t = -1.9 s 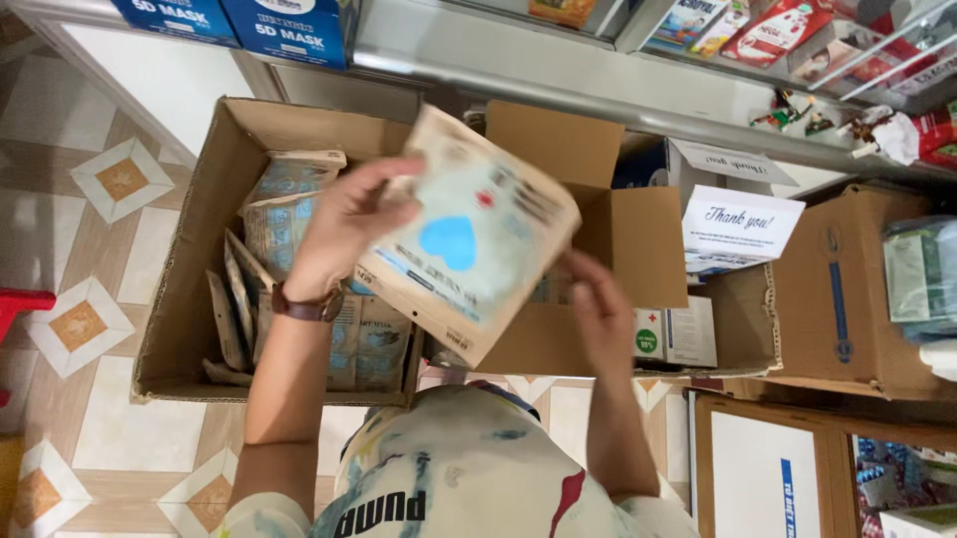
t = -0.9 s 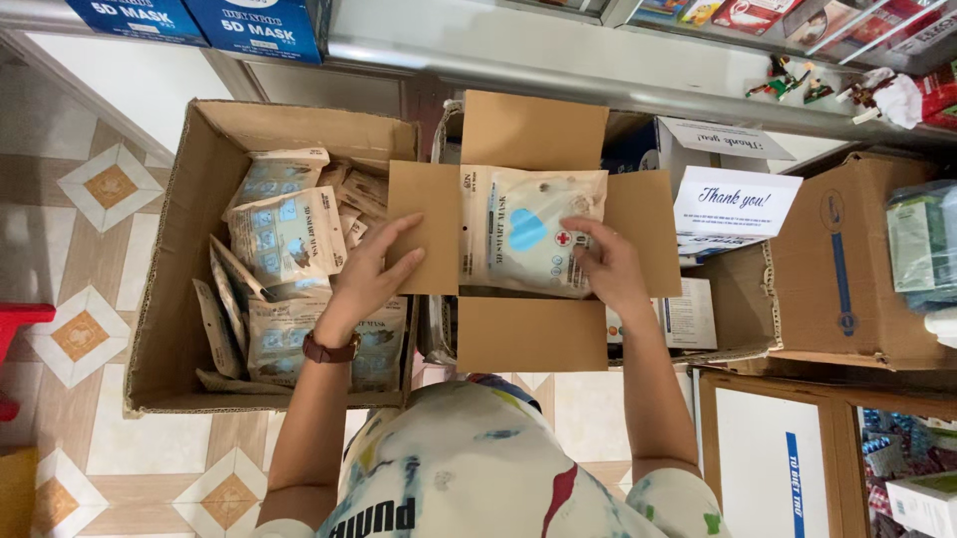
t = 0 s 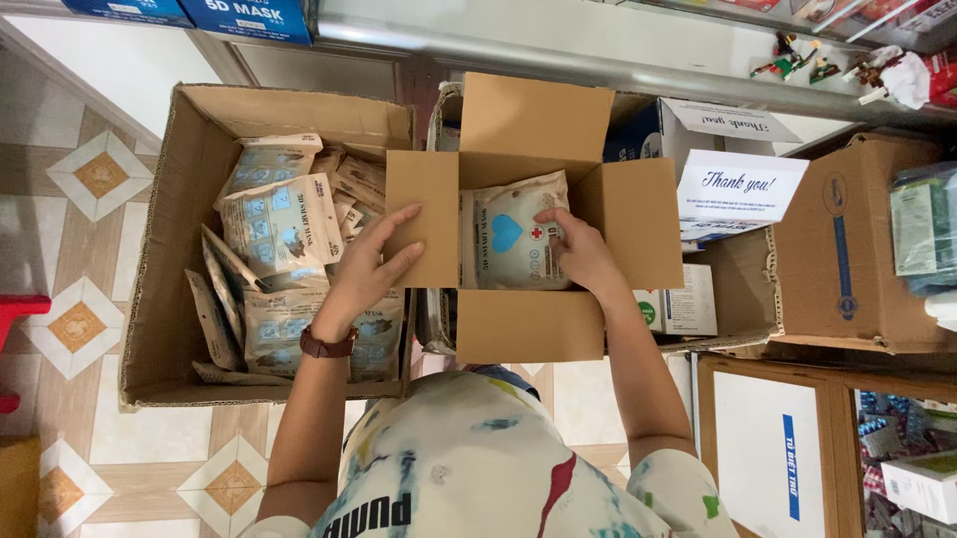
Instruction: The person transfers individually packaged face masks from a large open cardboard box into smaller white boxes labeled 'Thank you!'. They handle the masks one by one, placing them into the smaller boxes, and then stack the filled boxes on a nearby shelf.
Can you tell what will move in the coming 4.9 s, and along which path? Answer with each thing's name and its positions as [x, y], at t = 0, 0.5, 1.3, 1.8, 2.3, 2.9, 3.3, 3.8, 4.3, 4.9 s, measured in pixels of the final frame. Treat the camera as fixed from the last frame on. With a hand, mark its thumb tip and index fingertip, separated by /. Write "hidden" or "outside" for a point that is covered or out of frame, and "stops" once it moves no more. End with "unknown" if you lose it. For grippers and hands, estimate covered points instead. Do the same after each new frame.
beige mask packet with blue heart: [284, 226] [284, 226] [284, 226] [273, 231] [239, 223] [300, 202] [454, 205] [538, 261] [560, 216] [515, 233]
left hand: [421, 247]/[416, 207] [421, 248]/[414, 207] [311, 264]/[297, 228] [338, 256]/[303, 220] [205, 251]/[216, 235] [235, 243]/[245, 211] [390, 228]/[407, 210] [508, 230]/[519, 222] [414, 244]/[407, 208] [413, 246]/[408, 212]
right hand: [553, 244]/[539, 220] [528, 270]/[524, 239] [455, 301]/[459, 260] [454, 300]/[457, 258] [458, 302]/[462, 258] [473, 296]/[478, 252] [548, 255]/[578, 206] [570, 226]/[569, 191] [601, 204]/[603, 181] [540, 221]/[545, 177]

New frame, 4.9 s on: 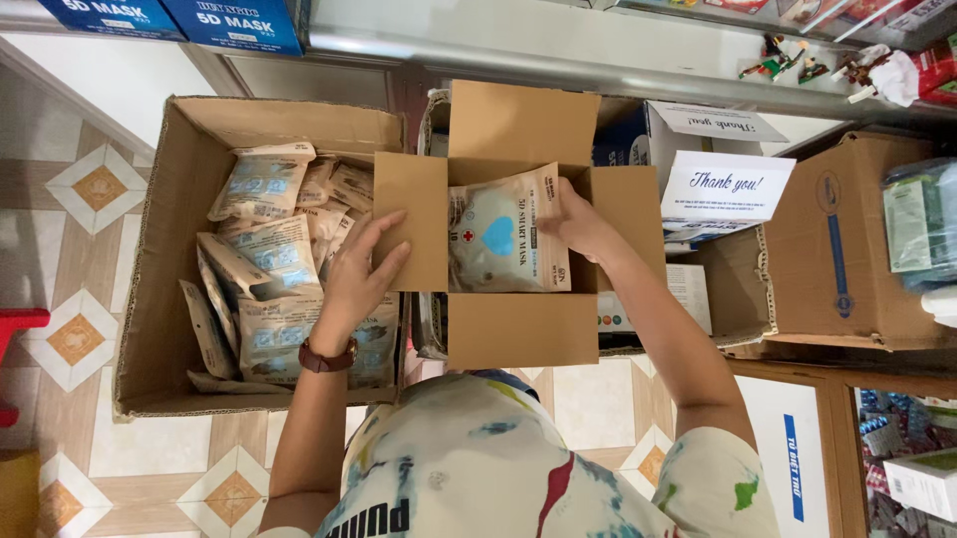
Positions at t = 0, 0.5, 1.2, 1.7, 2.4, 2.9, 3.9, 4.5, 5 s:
beige mask packet with blue heart: [233, 262] [233, 262] [233, 262] [244, 270] [232, 256] [306, 234] [524, 235] [510, 246] [507, 239]
left hand: [406, 247]/[401, 213] [403, 246]/[398, 214] [356, 257]/[347, 236] [296, 301]/[284, 293] [200, 290]/[153, 273] [236, 270]/[192, 233] [492, 308]/[486, 250] [481, 295]/[467, 241] [391, 304]/[398, 262]
right hand: [531, 222]/[536, 178] [545, 263]/[529, 249] [462, 303]/[463, 276] [459, 298]/[466, 280] [456, 306]/[461, 283] [460, 308]/[460, 278] [591, 281]/[592, 263] [553, 274]/[555, 261] [499, 288]/[456, 266]

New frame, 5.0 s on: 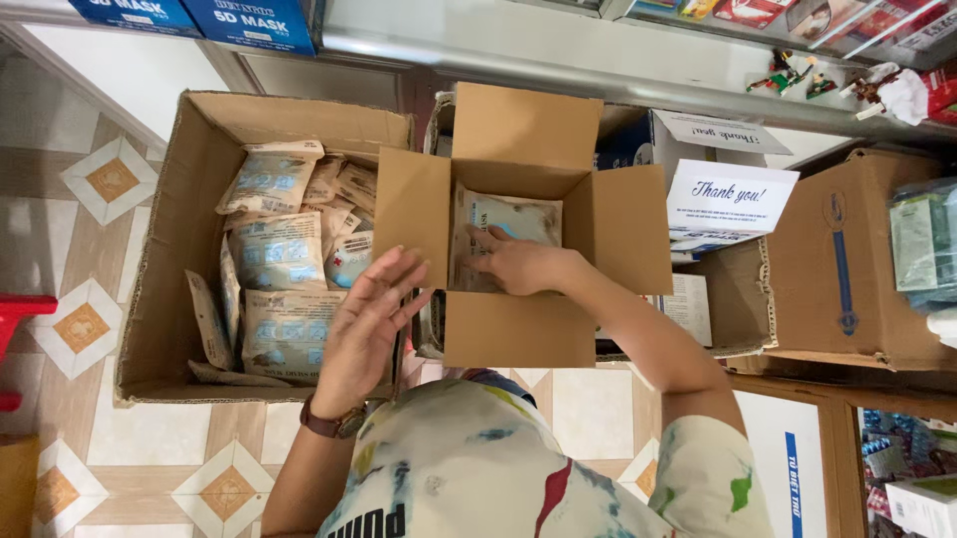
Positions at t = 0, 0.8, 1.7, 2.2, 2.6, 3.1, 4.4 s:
beige mask packet with blue heart: [510, 239] [544, 237] [544, 237] [544, 237] [544, 237] [544, 237] hidden
beige mask packet with blue heart: [230, 288] [239, 292] [252, 263] [305, 236] [459, 226] [540, 166] [511, 241]
left hand: [390, 292]/[399, 252] [207, 289]/[200, 272] [207, 291]/[183, 273] [240, 267]/[217, 239] [402, 227]/[398, 190] [460, 241]/[458, 218] [423, 257]/[421, 226]
right hand: [499, 285]/[457, 262] [480, 289]/[472, 250] [419, 323]/[403, 311] [433, 323]/[427, 281] [573, 272]/[592, 228] [599, 167]/[596, 142] [514, 242]/[495, 207]

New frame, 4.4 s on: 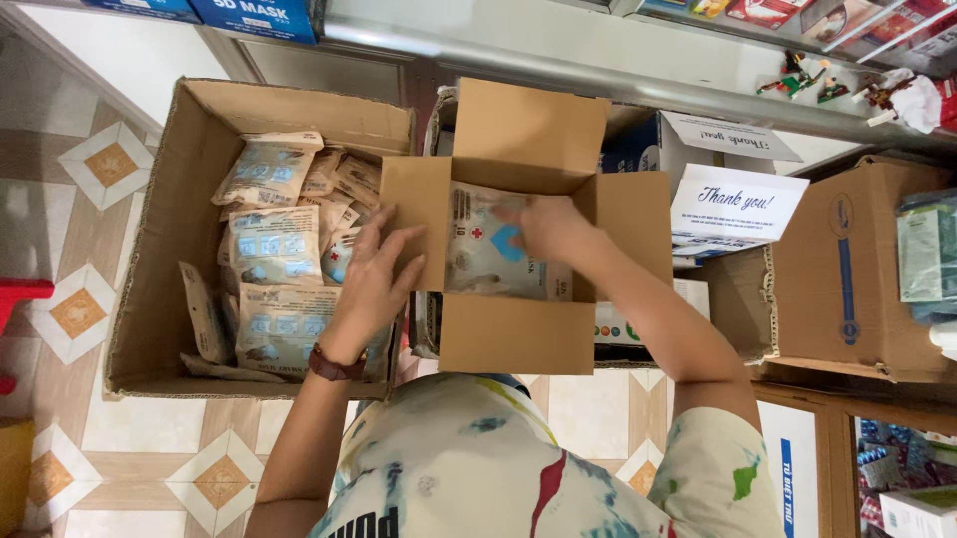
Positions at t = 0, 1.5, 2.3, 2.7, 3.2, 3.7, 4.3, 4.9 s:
beige mask packet with blue heart: [510, 244] [551, 231] [551, 231] [551, 231] [551, 231] [551, 231] hidden hidden
beige mask packet with blue heart: [284, 329] [322, 326] [286, 251] [450, 263] [565, 225] [549, 209] [516, 238] [519, 243]
left hand: [420, 261]/[418, 230] [316, 308]/[306, 285] [281, 303]/[272, 325] [425, 297]/[408, 319] [507, 307]/[518, 312] [399, 262]/[391, 237] [392, 266]/[388, 244] [391, 260]/[388, 238]
right hand: [513, 246]/[495, 210] [493, 281]/[496, 263] [475, 297]/[472, 277] [518, 299]/[535, 269] [590, 260]/[599, 235] [580, 178]/[589, 176] [524, 205]/[517, 183] [528, 281]/[468, 254]

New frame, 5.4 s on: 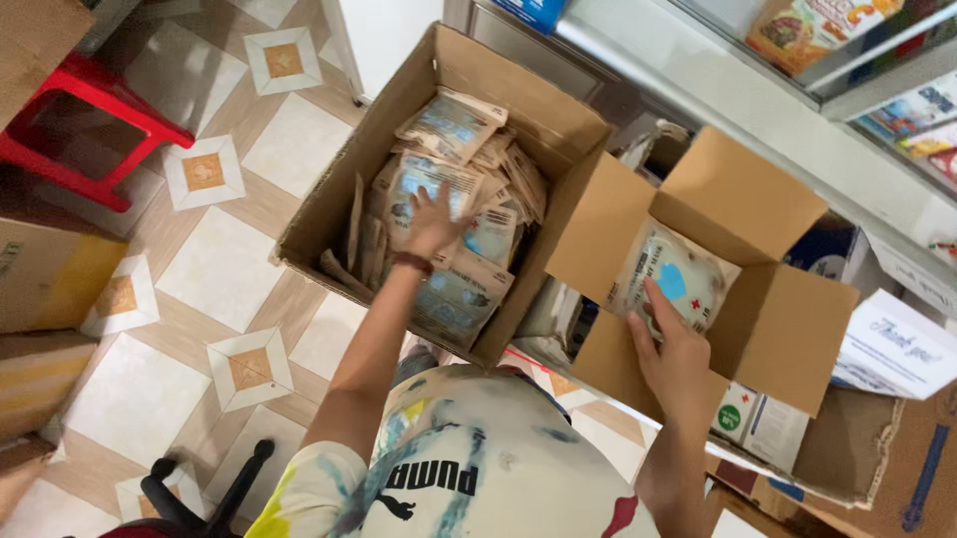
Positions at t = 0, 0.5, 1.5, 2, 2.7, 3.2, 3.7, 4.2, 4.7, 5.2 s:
beige mask packet with blue heart: [434, 196] [438, 202] [492, 167] [677, 253] [742, 243] [672, 276] [675, 281] [673, 281] [672, 280] [683, 274]
left hand: [469, 219]/[442, 178] [463, 235]/[455, 185] [430, 187]/[440, 150] [587, 251]/[602, 208] [564, 237]/[575, 199] [562, 234]/[574, 207] [560, 236]/[574, 211] [570, 242]/[585, 221] [589, 258]/[608, 240] [584, 255]/[601, 238]
right hand: [633, 315]/[651, 281] [650, 310]/[654, 296] [640, 313]/[644, 298] [745, 280]/[735, 245] [788, 212]/[785, 214] [682, 227]/[680, 226] [654, 266]/[653, 224] [635, 329]/[626, 266] [711, 357]/[689, 288] [724, 319]/[719, 301]

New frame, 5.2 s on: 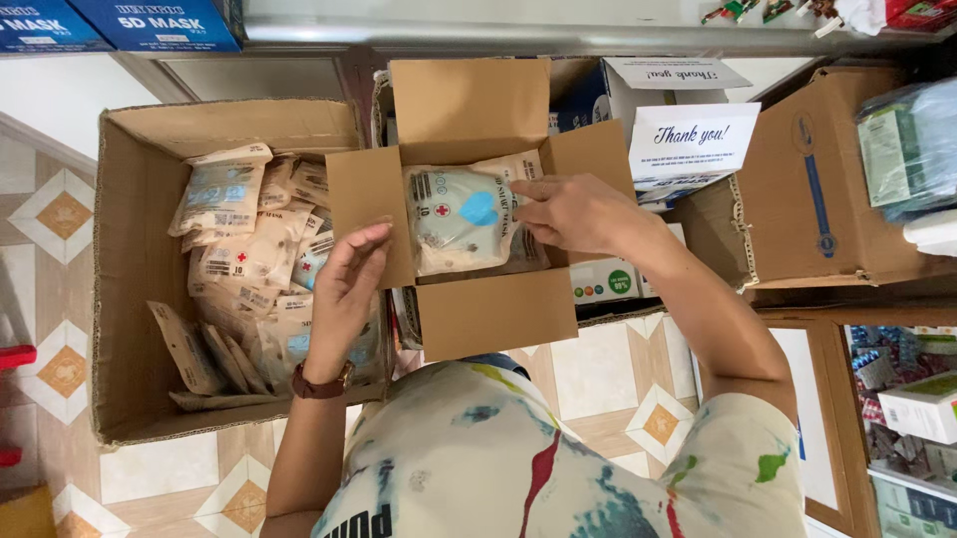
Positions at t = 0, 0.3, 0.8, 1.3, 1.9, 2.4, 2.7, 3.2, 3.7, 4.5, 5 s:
beige mask packet with blue heart: [301, 339] [301, 339] [301, 339] [301, 339] [335, 341] [229, 314] [125, 334] [407, 224] [515, 167] [510, 213] [468, 213]
left hand: [379, 256]/[383, 232] [380, 257]/[384, 231] [375, 258]/[380, 234] [262, 272]/[256, 257] [333, 335]/[294, 316] [262, 306]/[252, 303] [270, 322]/[266, 318] [426, 292]/[437, 275] [457, 268]/[436, 214] [355, 221]/[358, 186] [376, 246]/[354, 206]
right hand: [534, 228]/[522, 215] [528, 218]/[519, 205] [479, 284]/[455, 254] [462, 287]/[453, 252] [456, 271]/[457, 251] [456, 272]/[453, 253] [455, 281]/[450, 266] [486, 257]/[477, 240] [554, 240]/[548, 218] [601, 214]/[596, 198] [519, 238]/[510, 223]

